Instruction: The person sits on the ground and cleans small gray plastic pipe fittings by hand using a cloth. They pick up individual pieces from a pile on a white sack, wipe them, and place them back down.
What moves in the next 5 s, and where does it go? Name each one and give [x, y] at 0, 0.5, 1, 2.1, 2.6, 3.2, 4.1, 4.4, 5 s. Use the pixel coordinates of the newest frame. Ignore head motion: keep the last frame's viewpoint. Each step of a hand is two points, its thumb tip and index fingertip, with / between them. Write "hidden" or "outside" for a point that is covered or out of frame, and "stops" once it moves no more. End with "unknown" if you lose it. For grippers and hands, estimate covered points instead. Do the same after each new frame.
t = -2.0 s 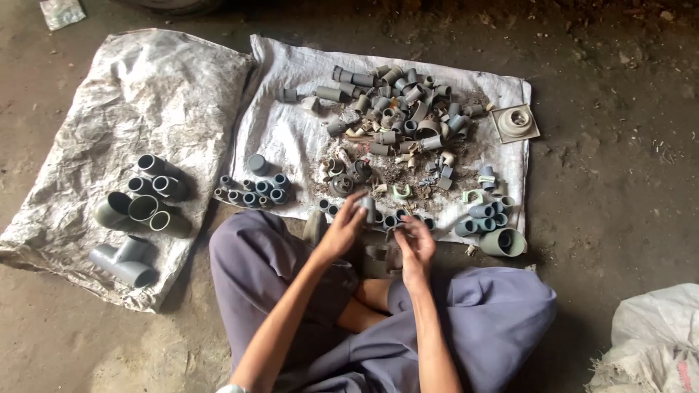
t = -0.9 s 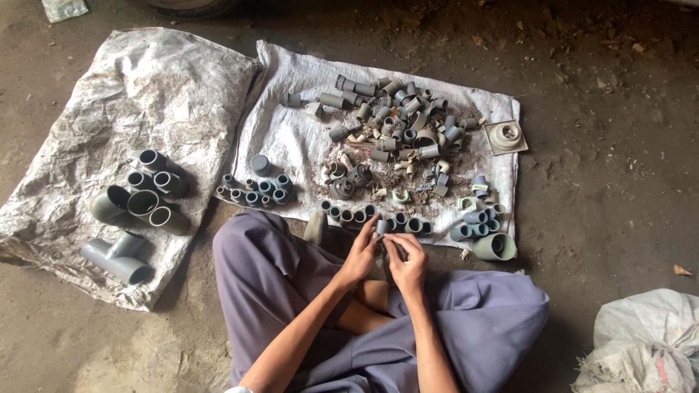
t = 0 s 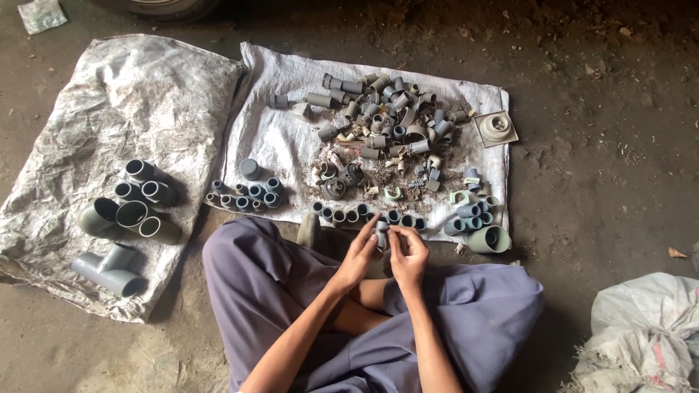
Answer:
left hand: [375, 237]/[381, 212] [367, 237]/[368, 214] [367, 237]/[372, 214] [372, 237]/[375, 221] [375, 234]/[375, 220] [365, 228]/[374, 220] [373, 231]/[374, 224] stops
right hand: [391, 231]/[390, 230] [377, 235]/[377, 228] [380, 235]/[376, 235] [379, 234]/[382, 225] [387, 231]/[387, 229] [386, 233]/[386, 229] [388, 234]/[386, 228] [387, 234]/[385, 229] [378, 235]/[380, 227]

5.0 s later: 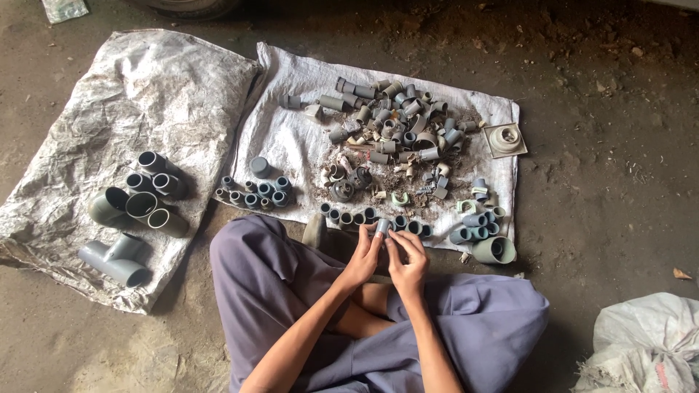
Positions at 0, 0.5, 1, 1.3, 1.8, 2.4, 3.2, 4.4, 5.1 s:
left hand: [377, 235]/[379, 229] [378, 237]/[381, 233] [385, 241]/[387, 237] [390, 241]/[389, 234] [382, 236]/[389, 233] [383, 235]/[390, 225] [382, 236]/[387, 222] [378, 233]/[390, 227] [367, 220]/[381, 219]
right hand: [388, 239]/[389, 232] [391, 237]/[388, 238] [399, 238]/[401, 230] [400, 237]/[402, 234] [401, 236]/[402, 234] [400, 233]/[398, 232] [398, 238]/[395, 237] [398, 237]/[397, 235] [390, 238]/[390, 235]

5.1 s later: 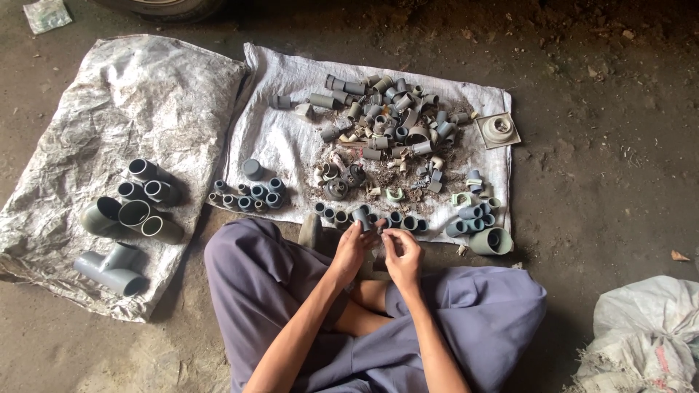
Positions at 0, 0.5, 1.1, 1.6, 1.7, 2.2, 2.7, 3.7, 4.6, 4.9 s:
small gray plastic tee fitting: [364, 219] [363, 222] [370, 226] [368, 226] [367, 226] [364, 224] [360, 221] [364, 228] [362, 234] [358, 231]
gray-brown cloth rag: [376, 254] [375, 256] [379, 255] [379, 255] [379, 254] [376, 254] [385, 253] [388, 253] [386, 248] [386, 245]
left hand: [360, 218]/[374, 217] [363, 222]/[373, 219] [370, 235]/[375, 229] [368, 234]/[374, 227] [367, 234]/[373, 227] [365, 227]/[372, 220] [359, 223]/[368, 217] [367, 225]/[377, 222] [381, 231]/[377, 230] [373, 226]/[371, 225]
right hand: [384, 236]/[383, 233] [380, 236]/[379, 235] [392, 232]/[389, 231] [391, 231]/[389, 231] [392, 230]/[390, 230] [382, 238]/[378, 235] [402, 228]/[403, 222] [398, 229]/[399, 222] [389, 240]/[399, 238] [396, 240]/[399, 245]

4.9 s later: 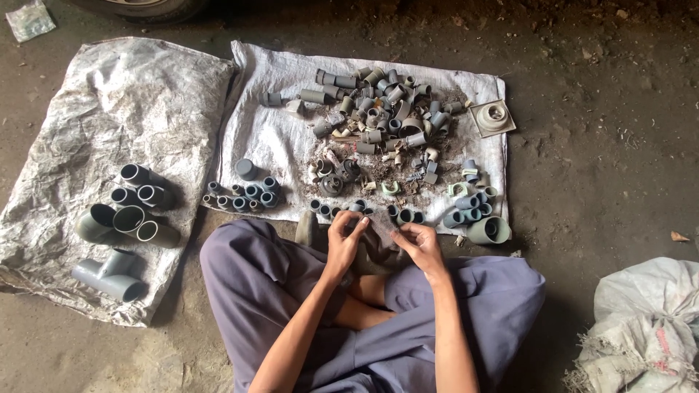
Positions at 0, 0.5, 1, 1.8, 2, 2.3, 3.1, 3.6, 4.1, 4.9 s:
small gray plastic tee fitting: [352, 226] [353, 228] [346, 224] [348, 224] [357, 229] [360, 226] [374, 219] [380, 223] [379, 223] [371, 221]
gray-brown cloth rag: [380, 238] [383, 242] [377, 243] [377, 245] [385, 240] [392, 254] [384, 245] [383, 251] [383, 250] [379, 247]
left hand: [367, 220]/[364, 219] [370, 221]/[368, 223] [360, 215]/[359, 218] [362, 215]/[361, 220] [373, 221]/[372, 224] [365, 219]/[374, 216] [375, 225]/[379, 215] [379, 228]/[383, 216] [375, 226]/[387, 222] [372, 226]/[372, 214]
right hand: [390, 233]/[394, 238] [404, 223]/[398, 230] [392, 233]/[396, 222] [391, 234]/[391, 230] [399, 228]/[398, 228] [400, 224]/[402, 212] [375, 229]/[380, 223] [391, 220]/[391, 219] [390, 222]/[394, 214] [379, 228]/[378, 228]

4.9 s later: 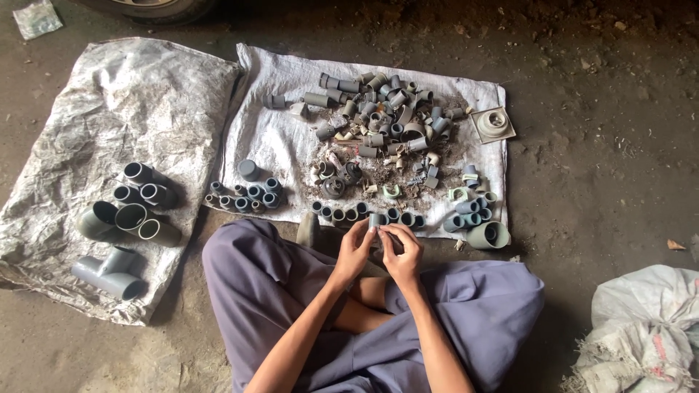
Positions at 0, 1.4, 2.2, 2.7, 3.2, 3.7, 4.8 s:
right hand: [382, 230]/[381, 230] [379, 233]/[380, 232] [391, 223]/[389, 220] [388, 223]/[386, 221] [380, 233]/[378, 233] [383, 230]/[381, 231] [395, 221]/[392, 218]

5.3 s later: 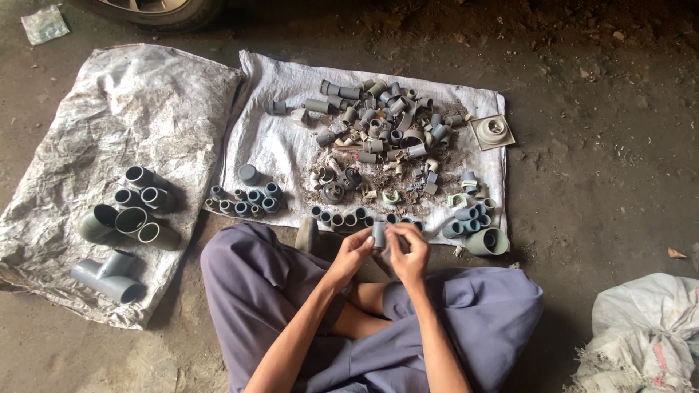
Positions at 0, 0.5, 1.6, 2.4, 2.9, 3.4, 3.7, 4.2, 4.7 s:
left hand: [377, 235]/[384, 224] [370, 231]/[371, 218] [378, 234]/[384, 227] [385, 242]/[384, 227] [387, 245]/[386, 228] [386, 244]/[383, 224] [382, 241]/[382, 223] [375, 231]/[376, 218] [376, 233]/[375, 231]

